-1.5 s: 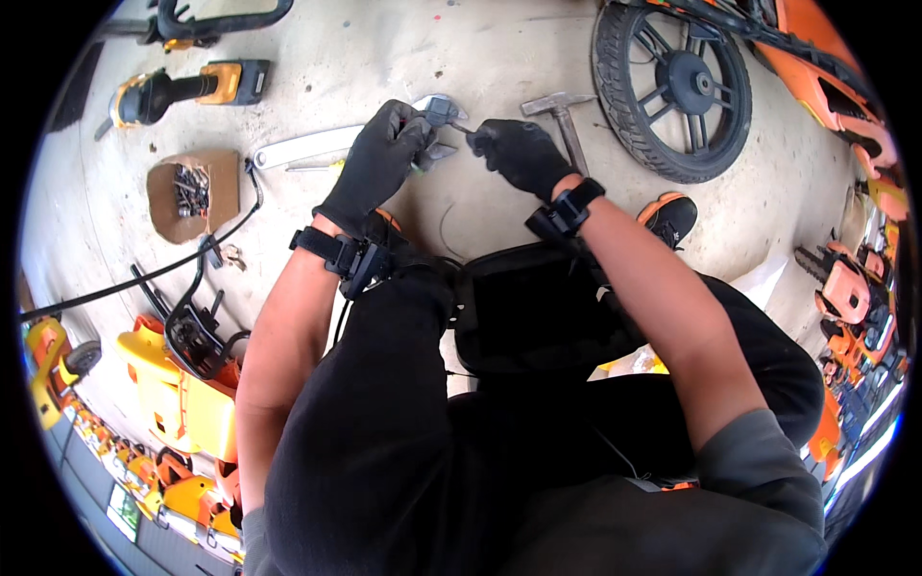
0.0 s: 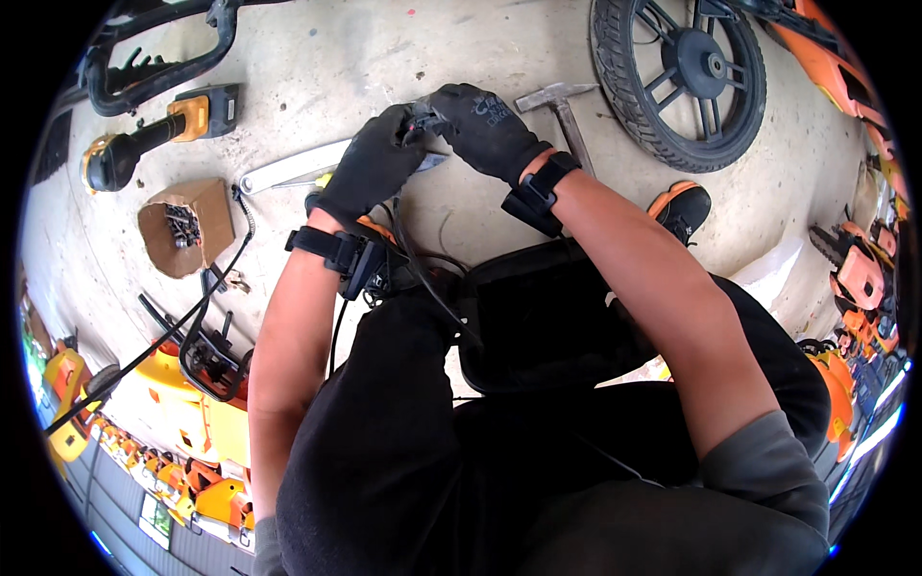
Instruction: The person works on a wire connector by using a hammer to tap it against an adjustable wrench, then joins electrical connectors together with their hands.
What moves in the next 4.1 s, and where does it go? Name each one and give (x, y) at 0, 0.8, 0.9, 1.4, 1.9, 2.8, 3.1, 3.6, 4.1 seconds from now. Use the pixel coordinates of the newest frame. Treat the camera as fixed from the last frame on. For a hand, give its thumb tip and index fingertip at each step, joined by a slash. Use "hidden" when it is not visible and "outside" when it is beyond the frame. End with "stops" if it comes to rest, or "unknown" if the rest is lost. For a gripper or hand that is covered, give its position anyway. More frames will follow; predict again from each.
black cable with wire connector: (421, 122) (390, 102) (398, 105) (387, 102) (279, 87) hidden (147, 502) (151, 521) (273, 228)
silver adjustable wrench: (329, 158) (378, 142) (382, 144) (391, 131) (363, 126) (363, 126) (358, 128) (399, 125) (425, 125)
yellow-handled screwdriver: (323, 180) (323, 180) (323, 180) (323, 180) (346, 191) (246, 220) (261, 141) stops
left hand: (424, 140)/(420, 121) (374, 105)/(389, 94) (378, 108)/(393, 95) (377, 116)/(386, 96) (278, 114)/(279, 86) unknown
right hand: (438, 127)/(431, 109) (445, 127)/(440, 92) (441, 125)/(429, 90) (448, 81)/(417, 67) (399, 171)/(396, 165) (289, 248)/(297, 221) (337, 171)/(340, 134) (379, 147)/(387, 139) (410, 158)/(411, 153)

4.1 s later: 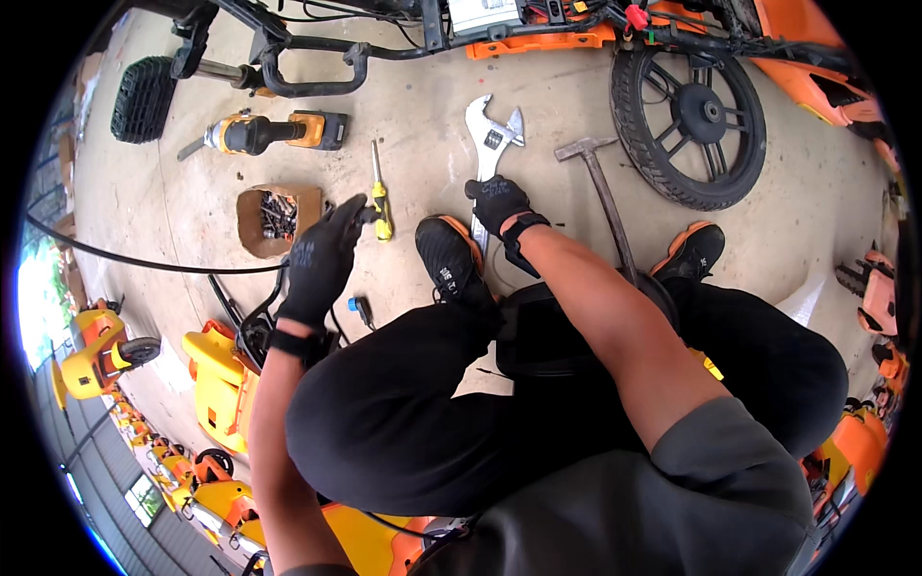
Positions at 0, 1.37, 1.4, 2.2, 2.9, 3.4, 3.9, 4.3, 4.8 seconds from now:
black cable with wire connector: (369, 215) (445, 151) (453, 145) (464, 117) (481, 118) (484, 117) (483, 120) (483, 118) (465, 113)
hammer: (604, 192) (604, 192) (604, 192) (602, 174) (538, 139) (545, 141) (536, 146) (548, 133) (580, 162)
left hand: (353, 228)/(359, 201) (429, 164)/(436, 142) (430, 158)/(436, 139) (449, 120)/(452, 119) (468, 119)/(462, 124) (467, 118)/(464, 119) (471, 119)/(467, 119) (472, 121)/(468, 121) (457, 125)/(458, 99)
right hand: (474, 197)/(475, 194) (494, 195)/(513, 182) (504, 188)/(522, 175) (598, 200)/(608, 205) (528, 157)/(546, 155) (533, 160)/(550, 159) (536, 163)/(551, 162) (534, 158)/(551, 156) (569, 180)/(581, 191)

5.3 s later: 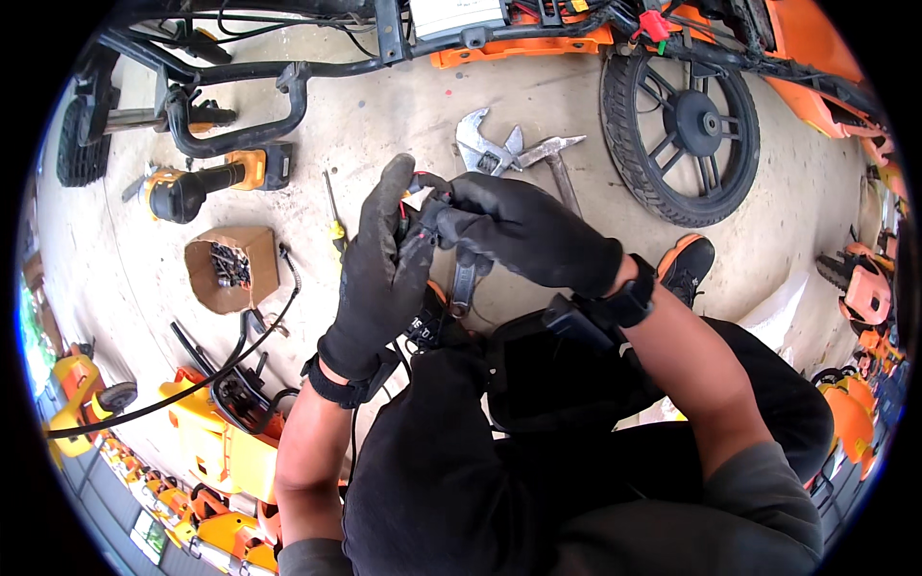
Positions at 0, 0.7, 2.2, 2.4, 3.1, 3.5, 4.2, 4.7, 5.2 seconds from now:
black cable with wire connector: (425, 199) (421, 248) (440, 147) (446, 135) (460, 135) stops
hammer: (563, 181) (563, 181) (563, 181) (563, 181) (563, 181) (563, 181) (582, 188) (531, 164) (508, 151)
left hand: (425, 236)/(399, 167) (402, 226)/(420, 226) (431, 144)/(440, 150) (438, 123)/(442, 132) (460, 128)/(454, 145) (448, 126)/(451, 138) (440, 136)/(448, 145) (447, 136)/(453, 145) (450, 136)/(457, 143)
right hand: (456, 215)/(457, 224) (419, 308)/(429, 277) (466, 148)/(464, 135) (465, 128)/(465, 120) (469, 140)/(472, 126) (536, 146)/(546, 135) (579, 233)/(582, 230) (542, 213)/(559, 211) (540, 200)/(546, 204)

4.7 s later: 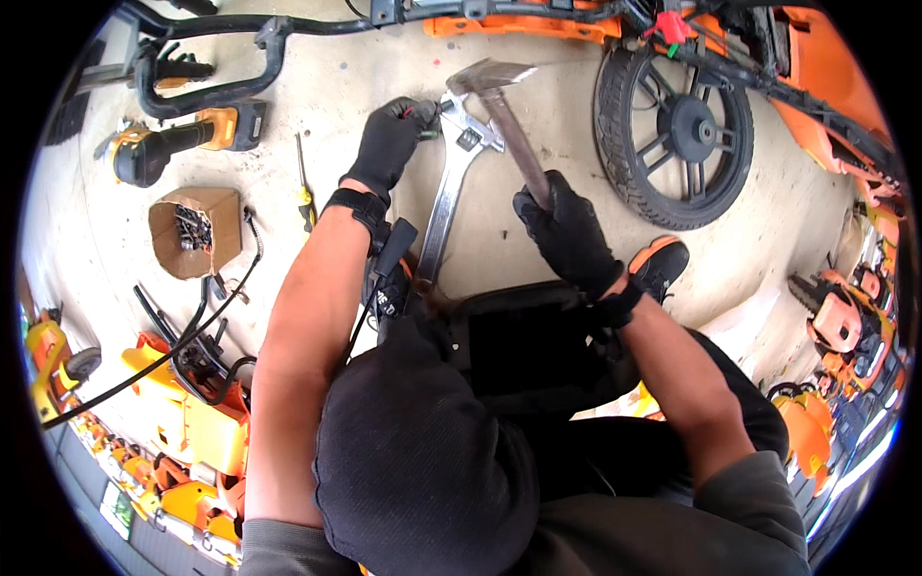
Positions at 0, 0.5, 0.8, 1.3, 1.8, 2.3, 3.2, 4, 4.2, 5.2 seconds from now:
black cable with wire connector: (435, 109) (439, 110) (440, 116) (443, 109) (440, 104) (441, 106) (427, 196) outside outside outside
hammer: (521, 150) (502, 133) (507, 135) (559, 118) (491, 131) (530, 124) (736, 570) stops
left hand: (432, 107)/(437, 118) (435, 108)/(441, 115) (438, 104)/(441, 114) (436, 110)/(441, 118) (439, 106)/(442, 116) (438, 101)/(442, 111) (396, 236)/(396, 213) outside outside outside
right hand: (522, 200)/(539, 199) (522, 185)/(527, 190) (530, 179)/(532, 182) (537, 182)/(535, 174) (523, 177)/(532, 175) (528, 175)/(537, 178) (531, 194)/(547, 162) outside outside outside/(725, 547)

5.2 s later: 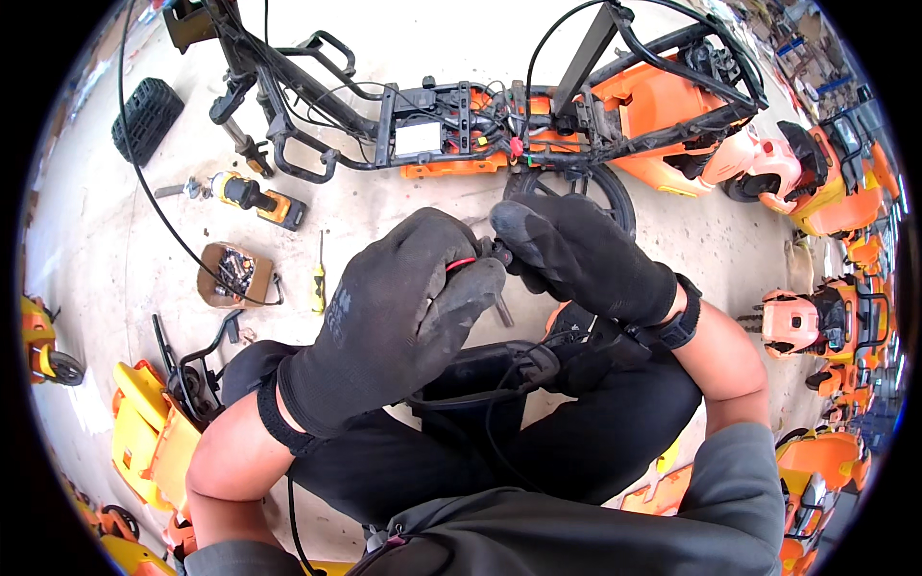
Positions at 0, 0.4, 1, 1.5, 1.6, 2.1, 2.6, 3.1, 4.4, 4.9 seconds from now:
black cable with wire connector: (493, 253) (491, 261) (470, 243) (478, 237) (479, 236) (497, 206) (500, 249) (509, 247) (473, 289) (474, 258)
left hand: (489, 287)/(470, 262) (493, 296)/(458, 293) (471, 272)/(449, 267) (480, 260)/(468, 249) (477, 256)/(469, 244) (485, 233)/(468, 235) (474, 259)/(469, 259) (474, 277)/(486, 259) (481, 334)/(470, 268) (452, 294)/(462, 242)
right hand: (513, 232)/(505, 246) (496, 249)/(468, 230) (491, 265)/(462, 186) (498, 255)/(481, 171) (497, 252)/(478, 171) (519, 216)/(503, 173) (530, 264)/(501, 225) (540, 254)/(498, 221) (522, 294)/(499, 260) (521, 281)/(507, 228)

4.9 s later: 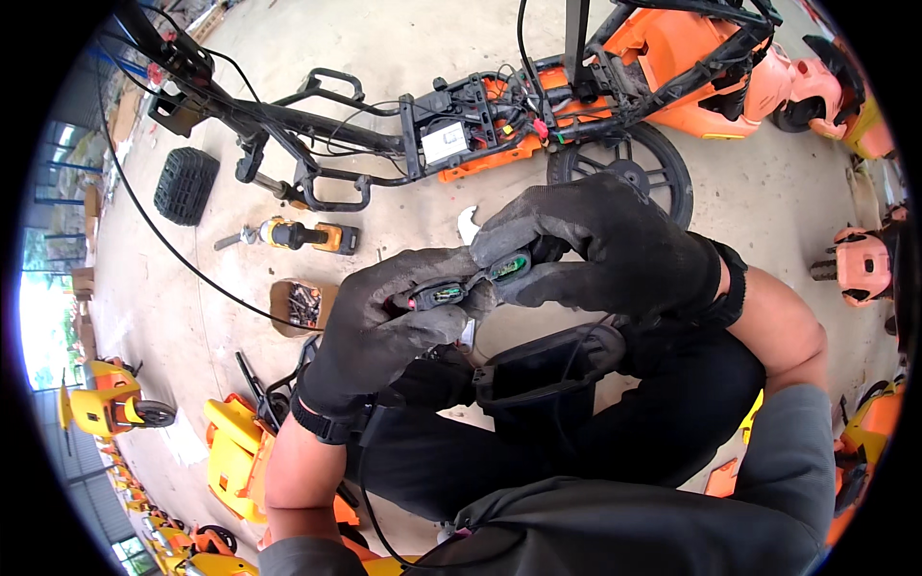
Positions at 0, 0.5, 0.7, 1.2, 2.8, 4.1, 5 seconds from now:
black cable with wire connector: (473, 282) (465, 271) (462, 268) (461, 269) (413, 251) (441, 267) (447, 263)
left hand: (459, 320)/(467, 263) (446, 310)/(459, 248) (436, 305)/(447, 250) (410, 283)/(443, 245) (403, 258)/(411, 243) (409, 274)/(440, 232) (413, 273)/(444, 229)
right hand: (520, 300)/(496, 247) (517, 289)/(486, 227) (513, 287)/(482, 236) (508, 279)/(478, 230) (533, 219)/(524, 190) (503, 285)/(474, 251) (498, 294)/(487, 271)

